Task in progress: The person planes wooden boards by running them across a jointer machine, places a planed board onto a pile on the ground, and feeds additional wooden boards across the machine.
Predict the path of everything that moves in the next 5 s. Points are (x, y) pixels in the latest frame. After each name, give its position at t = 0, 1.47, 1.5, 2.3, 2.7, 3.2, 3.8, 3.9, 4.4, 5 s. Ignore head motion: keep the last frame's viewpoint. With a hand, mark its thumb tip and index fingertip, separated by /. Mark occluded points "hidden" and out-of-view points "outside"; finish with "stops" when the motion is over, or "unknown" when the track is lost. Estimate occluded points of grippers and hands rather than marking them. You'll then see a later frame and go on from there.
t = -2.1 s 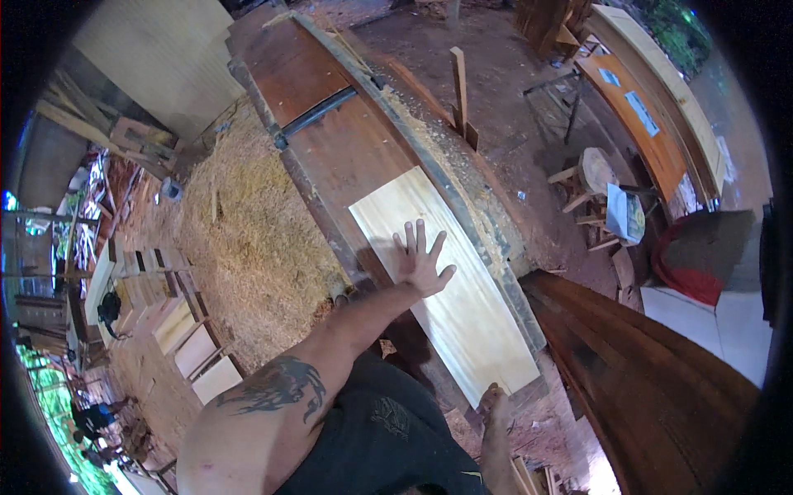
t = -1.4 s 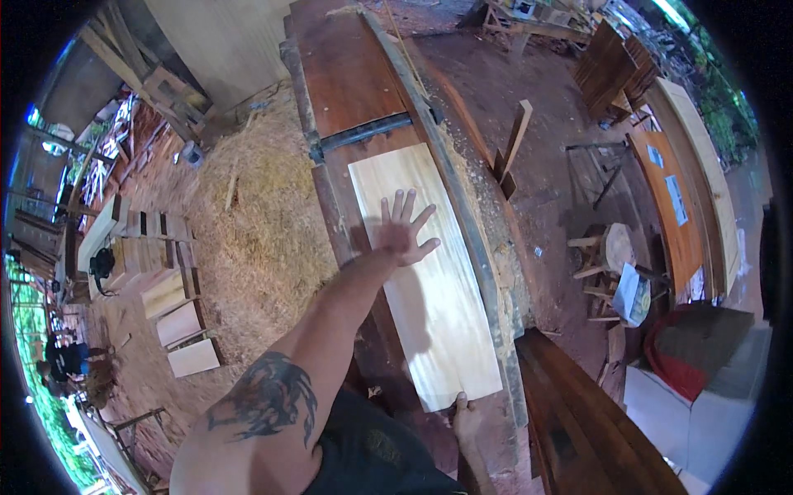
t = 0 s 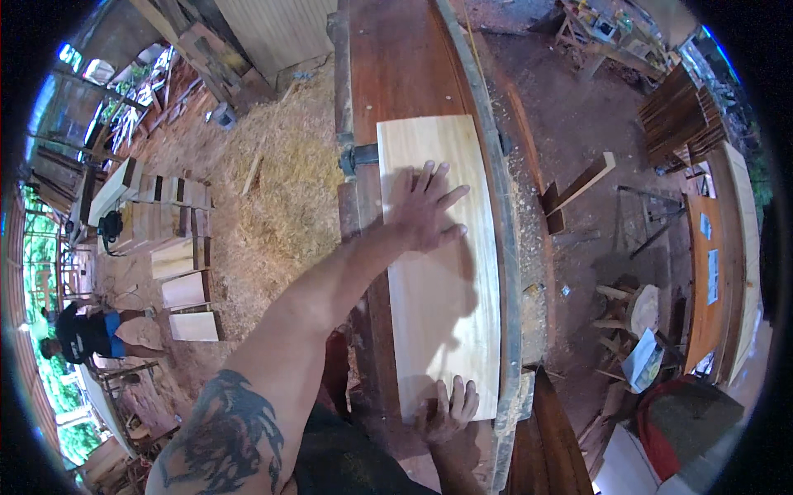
pale planed wooden board: (441, 260) (429, 139) (429, 137) (413, 90) (409, 77) (384, 60) (356, 43) (356, 41) (335, 14) (372, 20)
left hand: (462, 226)/(464, 182) (444, 85)/(441, 59) (443, 83)/(441, 57) (335, 245)/(333, 239) (358, 278)/(355, 267) (365, 278)/(358, 268) (376, 279)/(365, 268) stops
right hand: (428, 400)/(443, 379) (422, 227)/(443, 204) (422, 222)/(442, 199) (417, 147)/(436, 128) (415, 119)/(433, 103) unknown

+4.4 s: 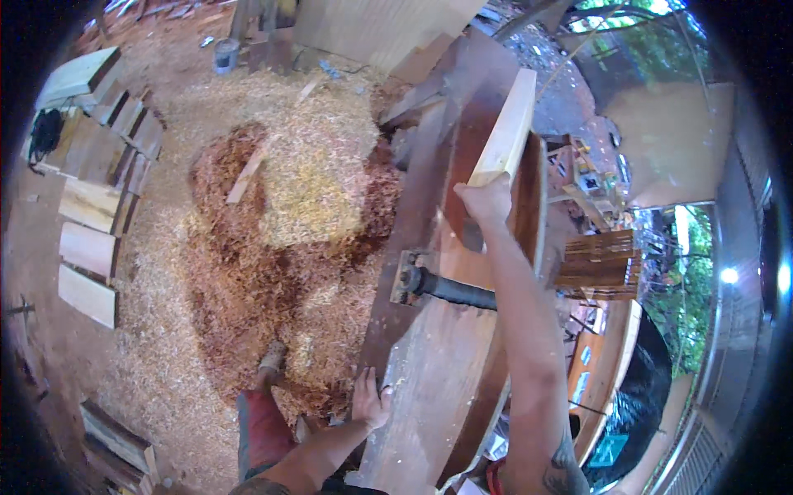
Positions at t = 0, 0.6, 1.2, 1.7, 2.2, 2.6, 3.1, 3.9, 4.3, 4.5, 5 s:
pale planed wooden board: (506, 134) (536, 171) (539, 193) (441, 374) outside outside outside outside (77, 430) (50, 385) (24, 316)
left hand: (390, 386)/(370, 365) (385, 385)/(369, 364) (388, 382)/(370, 362) (372, 362)/(378, 317) (361, 460)/(402, 437) (366, 460)/(402, 446) (234, 482)/(241, 459) (115, 484)/(118, 487) (105, 457)/(112, 458) (81, 428)/(84, 425) (68, 392)/(71, 391)
right hand: (460, 188)/(506, 174) (511, 211)/(536, 219) (517, 242)/(543, 244) (413, 494)/(446, 478) outside outside outside outside/(190, 494) (100, 397)/(94, 368) (66, 368)/(60, 340) (23, 296)/(29, 277)

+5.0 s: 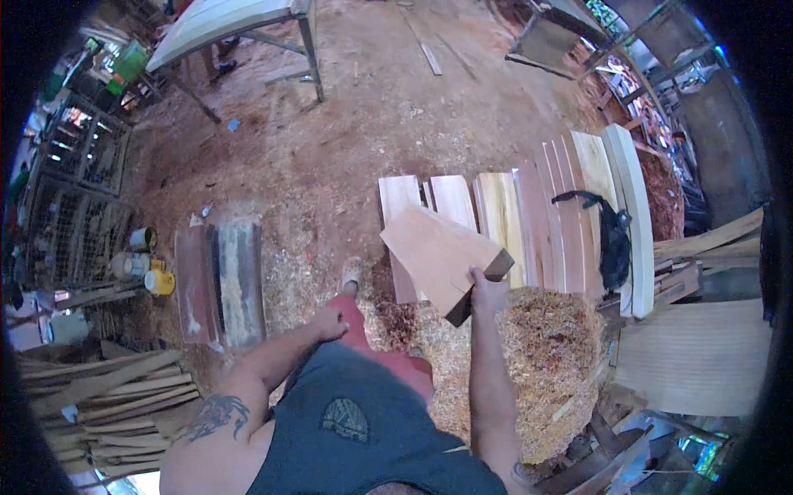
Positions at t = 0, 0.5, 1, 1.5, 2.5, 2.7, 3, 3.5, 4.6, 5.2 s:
pale planed wooden board: (440, 257) (419, 225) (409, 248) (405, 247) (403, 238) stops
left hand: (348, 326)/(340, 316) (344, 318)/(334, 295) (348, 315)/(342, 291) (347, 309)/(343, 286) (365, 310)/(358, 297) (409, 313)/(399, 308) (406, 329)/(395, 319) (295, 398)/(294, 397) (297, 399)/(298, 408) (302, 411)/(296, 416)
right hand: (473, 264)/(498, 276) (433, 274)/(435, 278) (426, 306)/(421, 304) (423, 304)/(418, 301) (440, 337)/(441, 338) (470, 350)/(467, 352) (509, 328)/(507, 331) (422, 324)/(427, 323) (268, 337)/(273, 342) (265, 333)/(272, 333)

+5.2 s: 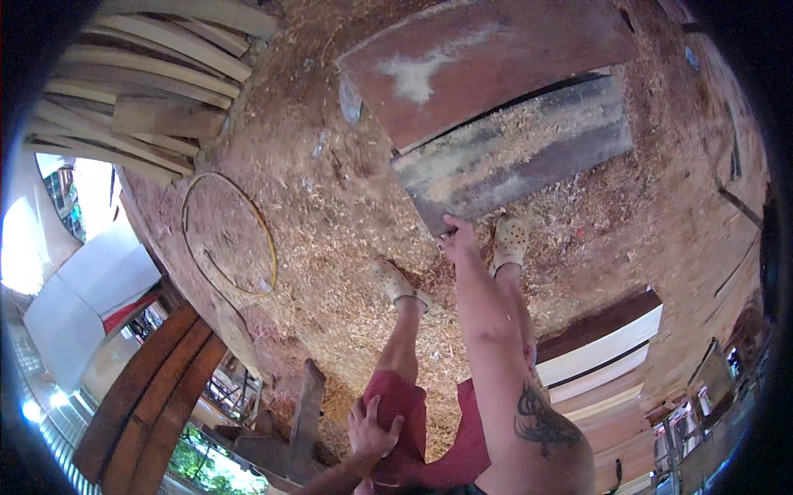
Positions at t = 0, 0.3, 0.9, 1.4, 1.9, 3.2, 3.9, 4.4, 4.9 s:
dark grey weathered wooden board: (514, 151) (526, 159) (659, 188) (699, 261) (698, 261) (702, 194) (611, 205) (609, 171) (433, 362)
left hand: (401, 417)/(375, 393) (399, 412)/(374, 388) (400, 396)/(371, 372) (385, 432)/(376, 420) (388, 450)/(382, 436) (382, 466)/(382, 453) (397, 487)/(394, 475) (387, 479)/(386, 463) (422, 468)/(432, 463)
right hand: (447, 207)/(446, 207) (462, 235)/(465, 233) (714, 272)/(691, 259) unknown

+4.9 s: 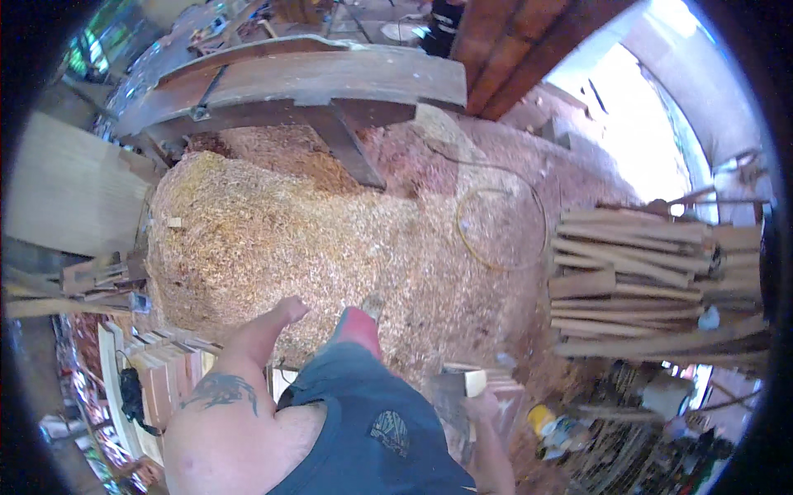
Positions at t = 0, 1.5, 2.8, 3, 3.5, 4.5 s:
dark grey weathered wooden board: (456, 398) (440, 129) (371, 69) (367, 73) (355, 78) (288, 73)
left hand: (307, 306)/(298, 307) (357, 202)/(346, 210) (359, 65)/(338, 62) (364, 60)/(341, 58) (352, 57)/(328, 54) (284, 59)/(264, 60)
right hand: (463, 396)/(483, 388) (525, 150)/(515, 153) (451, 84)/(458, 96) (446, 87)/(455, 98) (441, 100)/(450, 107) (365, 83)/(380, 93)

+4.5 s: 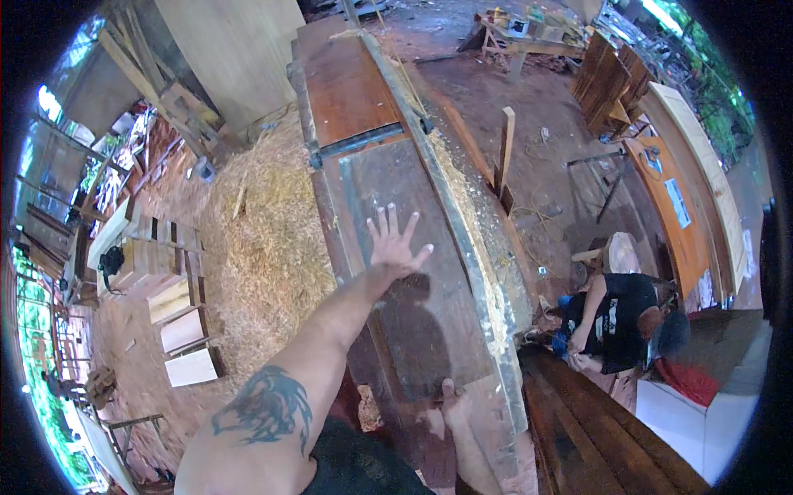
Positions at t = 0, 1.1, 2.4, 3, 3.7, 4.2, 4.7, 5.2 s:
dark grey weathered wooden board: (414, 262) (391, 194) (349, 114) (338, 92) (324, 88) (311, 96) (304, 87) (316, 76)
right hand: (445, 378)/(445, 395) (374, 300)/(386, 268) (351, 173)/(362, 156) (339, 132)/(349, 117) (316, 108)/(329, 94) (290, 129)/(299, 97) (287, 126)/(291, 94) (327, 82)/(335, 73)

